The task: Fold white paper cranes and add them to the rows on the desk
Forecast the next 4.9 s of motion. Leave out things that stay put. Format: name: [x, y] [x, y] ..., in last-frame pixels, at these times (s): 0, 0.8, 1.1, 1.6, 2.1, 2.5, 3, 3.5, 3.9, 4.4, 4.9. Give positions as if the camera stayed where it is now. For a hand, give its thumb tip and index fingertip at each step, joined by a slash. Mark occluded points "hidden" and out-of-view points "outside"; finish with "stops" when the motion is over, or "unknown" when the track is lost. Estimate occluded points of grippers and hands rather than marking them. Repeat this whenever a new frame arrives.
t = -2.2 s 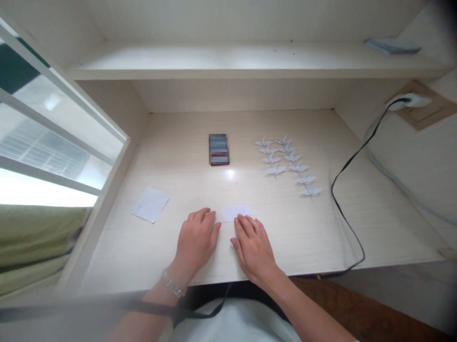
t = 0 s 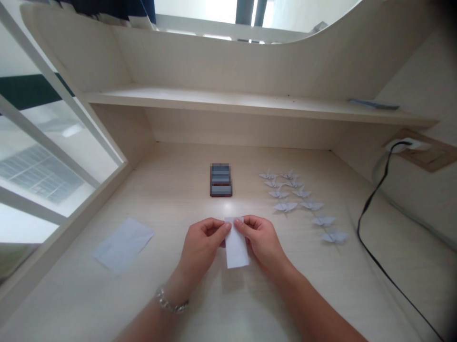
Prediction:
white folded paper sheet: [236, 242] [237, 244] [236, 244] [236, 240] [228, 233] [227, 229] [223, 227] [225, 228] [223, 228] [234, 239] [227, 240]
left hand: [232, 226]/[232, 231] [230, 226]/[231, 232] [230, 226]/[231, 231] [230, 225]/[230, 228] [224, 220]/[223, 222] [221, 218]/[220, 219] [218, 216]/[217, 218] [221, 218]/[218, 218] [219, 218]/[215, 218] [231, 226]/[226, 230] [221, 223]/[220, 224]
right hand: [236, 222]/[235, 229] [235, 222]/[235, 229] [236, 222]/[238, 228] [237, 220]/[238, 228] [230, 225]/[232, 233] [229, 226]/[232, 236] [228, 228]/[231, 239] [229, 228]/[232, 239] [228, 230]/[237, 242] [239, 221]/[237, 226] [232, 229]/[231, 234]

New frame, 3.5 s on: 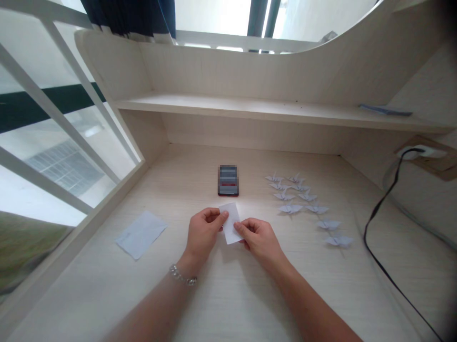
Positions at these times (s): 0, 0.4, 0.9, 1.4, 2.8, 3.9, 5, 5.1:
white folded paper sheet: [231, 223] [230, 224] [240, 235] [234, 234] [236, 224] [238, 237] [231, 249] [231, 250]
left hand: [229, 214]/[226, 214] [227, 213]/[223, 215] [237, 222]/[233, 225] [228, 219]/[227, 220] [218, 212]/[218, 215] [239, 227]/[239, 228] [236, 236]/[237, 234] [236, 236]/[237, 236]
right hand: [236, 224]/[238, 235] [235, 225]/[242, 238] [245, 217]/[243, 223] [238, 225]/[237, 230] [247, 224]/[250, 229] [250, 223]/[247, 227] [249, 237]/[245, 231] [250, 238]/[246, 232]

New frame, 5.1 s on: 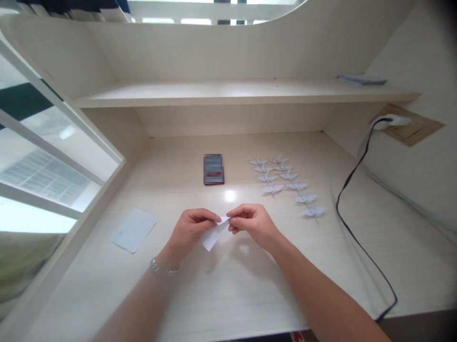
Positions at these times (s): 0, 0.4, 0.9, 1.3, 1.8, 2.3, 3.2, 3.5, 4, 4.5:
white folded paper sheet: [215, 234] [217, 232] [218, 232] [215, 234] [216, 232] [225, 223] [225, 217] [239, 236] [223, 212] [224, 217]
left hand: [219, 221]/[221, 221] [219, 221]/[220, 225] [220, 223]/[223, 226] [221, 223]/[224, 225] [221, 221]/[224, 218] [219, 223]/[224, 225] [222, 222]/[225, 217] [228, 230]/[232, 220] [218, 216]/[215, 216] [220, 219]/[220, 215]
right hand: [231, 221]/[228, 216] [233, 222]/[228, 217] [233, 214]/[226, 218] [229, 220]/[224, 221] [229, 223]/[223, 218] [232, 220]/[232, 210] [232, 215]/[229, 211] [230, 219]/[227, 212] [242, 201]/[234, 209] [232, 218]/[228, 214]

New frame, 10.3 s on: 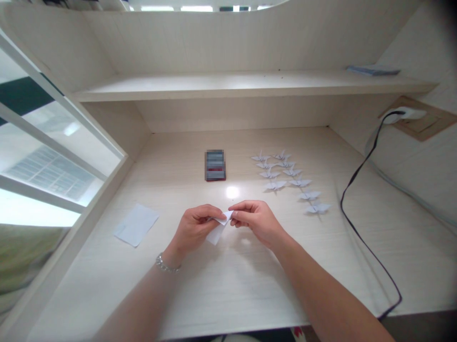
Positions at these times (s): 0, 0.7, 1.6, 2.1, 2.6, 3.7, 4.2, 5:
left hand: [223, 221]/[226, 220] [222, 220]/[227, 218] [224, 221]/[229, 221] [226, 223]/[228, 221] [217, 212]/[223, 207] [221, 213]/[221, 211] [224, 217]/[224, 215] [225, 217]/[225, 215]
right hand: [233, 215]/[229, 211] [232, 217]/[229, 213] [231, 215]/[227, 217] [229, 220]/[225, 221] [230, 214]/[227, 215] [227, 216]/[224, 216] [227, 217]/[226, 212] [226, 218]/[227, 210]

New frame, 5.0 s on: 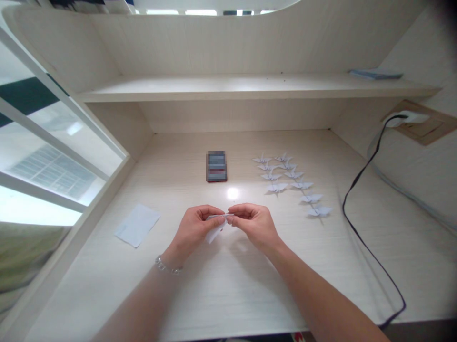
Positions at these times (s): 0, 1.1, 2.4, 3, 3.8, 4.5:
right hand: [228, 220]/[229, 212] [230, 220]/[229, 215] [232, 216]/[229, 218] [230, 219]/[228, 218] [228, 220]/[225, 223] [227, 220]/[226, 224]

